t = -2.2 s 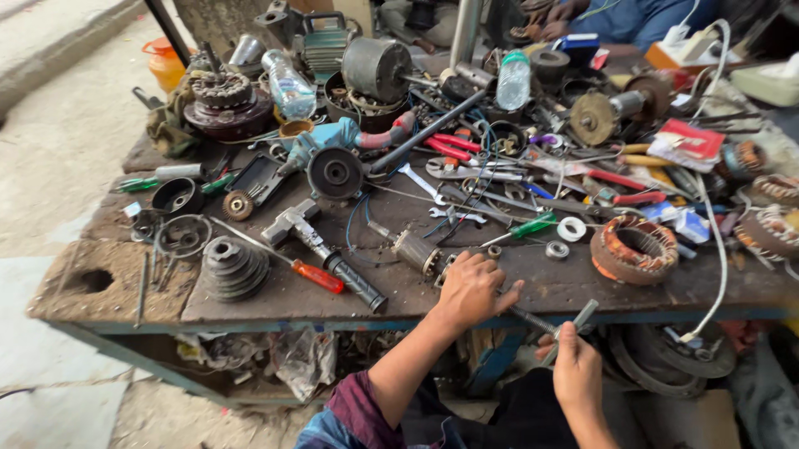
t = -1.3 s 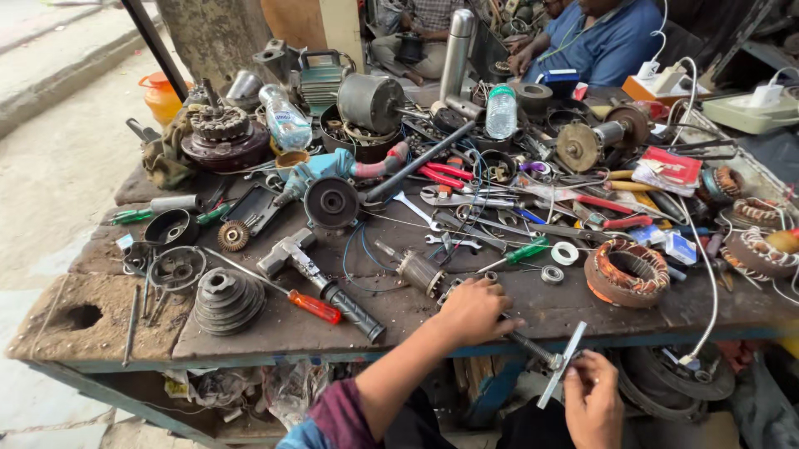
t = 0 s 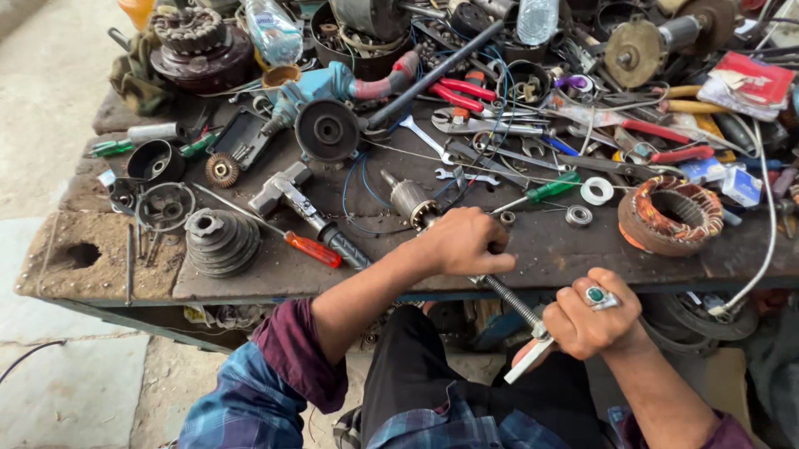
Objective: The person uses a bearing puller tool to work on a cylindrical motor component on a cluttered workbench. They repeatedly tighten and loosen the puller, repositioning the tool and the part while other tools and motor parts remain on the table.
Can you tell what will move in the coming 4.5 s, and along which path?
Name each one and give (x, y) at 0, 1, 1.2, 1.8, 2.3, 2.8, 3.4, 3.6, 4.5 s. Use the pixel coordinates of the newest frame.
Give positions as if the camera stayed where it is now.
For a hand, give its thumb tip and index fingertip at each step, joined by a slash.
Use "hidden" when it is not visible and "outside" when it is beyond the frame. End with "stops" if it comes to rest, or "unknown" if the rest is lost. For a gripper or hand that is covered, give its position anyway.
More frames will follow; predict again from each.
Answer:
metal bearing puller with T-handle: (496, 287) (527, 301) (524, 304) (504, 302) (496, 289) (504, 262) (541, 295) (534, 304) (528, 304)
cylindrical motor armature with shaft: (413, 203) (435, 205) (431, 207) (432, 205) (424, 204) (424, 193) (431, 218) (435, 214) (426, 220)
left hand: (509, 264)/(488, 256) (544, 288)/(510, 267) (535, 285)/(501, 270) (521, 284)/(499, 270) (509, 263)/(490, 257) (516, 223)/(493, 230) (543, 259)/(519, 261) (547, 273)/(514, 267) (535, 263)/(512, 265)
right hand: (510, 341)/(570, 320) (593, 331)/(551, 326) (589, 349)/(598, 326) (509, 371)/(525, 325) (520, 368)/(540, 316) (526, 347)/(568, 283) (628, 306)/(576, 328) (596, 338)/(594, 319) (569, 348)/(567, 314)

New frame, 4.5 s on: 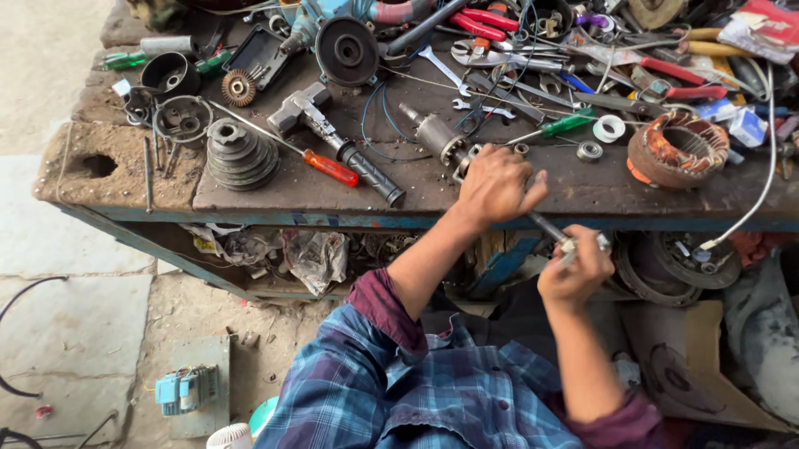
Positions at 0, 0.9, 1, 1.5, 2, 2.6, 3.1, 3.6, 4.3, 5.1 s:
metal bearing puller with T-handle: (534, 218) (533, 221) (525, 216) (533, 212) (523, 227) (530, 219) (534, 209) (524, 210) (510, 214) (499, 204)
cylindrical motor armature with shaft: (439, 138) (445, 137) (449, 136) (442, 141) (446, 132) (439, 130) (431, 135) (427, 130) (417, 123) (407, 114)
left hand: (544, 180)/(520, 185) (554, 193)/(525, 181) (556, 196)/(519, 183) (558, 191)/(510, 188) (536, 193)/(511, 187) (541, 183)/(511, 183) (534, 184)/(510, 175) (534, 180)/(506, 177) (506, 190)/(488, 172) (509, 193)/(477, 186)
right hand: (574, 250)/(570, 228) (540, 268)/(578, 240) (540, 267)/(577, 240) (560, 244)/(588, 232) (578, 244)/(550, 253) (561, 234)/(559, 242) (560, 250)/(590, 233) (572, 228)/(568, 241) (540, 250)/(565, 228) (516, 243)/(528, 238)

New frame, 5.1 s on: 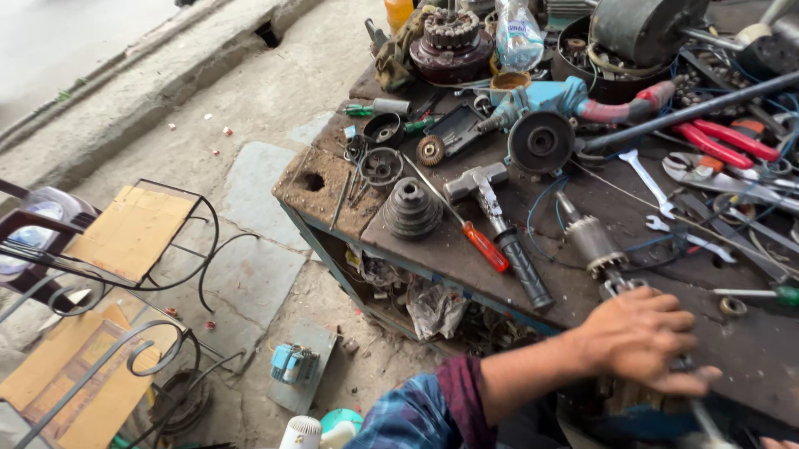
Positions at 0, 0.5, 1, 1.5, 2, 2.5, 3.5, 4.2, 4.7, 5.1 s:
metal bearing puller with T-handle: (680, 374) (595, 308) (618, 308) (688, 376) (686, 384) (704, 383) (708, 377) (704, 377) (709, 381) (709, 382)
cylindrical motor armature with shaft: (594, 244) (573, 253) (597, 244) (633, 256) (613, 262) (630, 267) (621, 264) (623, 264) (624, 266) (630, 272)
small ball bearing: hidden hidden hidden (657, 304) (639, 306) (657, 311) (649, 306) (649, 307) (654, 309) (659, 316)
left hand: (710, 393)/(660, 357) (632, 358)/(649, 352) (674, 368)/(673, 344) (703, 437)/(678, 424) (655, 368)/(672, 401) (698, 371)/(725, 411) (693, 366)/(715, 399) (688, 364)/(711, 404) (695, 367)/(723, 419) (700, 371)/(721, 419)

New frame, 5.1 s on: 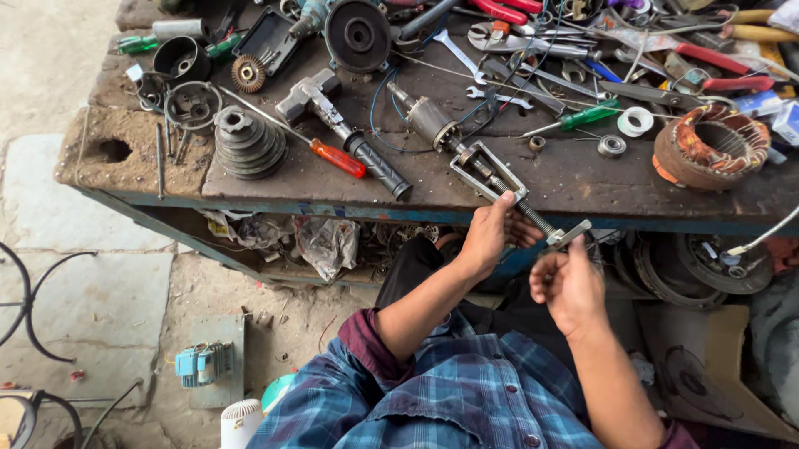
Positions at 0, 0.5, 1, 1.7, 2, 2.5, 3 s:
metal bearing puller with T-handle: (514, 197) (511, 198) (510, 198) (520, 210) (548, 219) (589, 193) (590, 195)
small ball bearing: (466, 156) (461, 157) (460, 156) (474, 167) (501, 177) (550, 198) (526, 167)
left hand: (506, 190)/(527, 221) (502, 191)/(525, 223) (503, 194)/(513, 231) (514, 207)/(514, 247) (543, 214)/(541, 257) (555, 221)/(539, 212) (532, 193)/(536, 183)
right hand: (586, 233)/(543, 266) (570, 234)/(552, 235) (551, 240)/(539, 264) (545, 259)/(551, 255) (585, 256)/(567, 279) (626, 217)/(615, 252) (621, 220)/(604, 246)

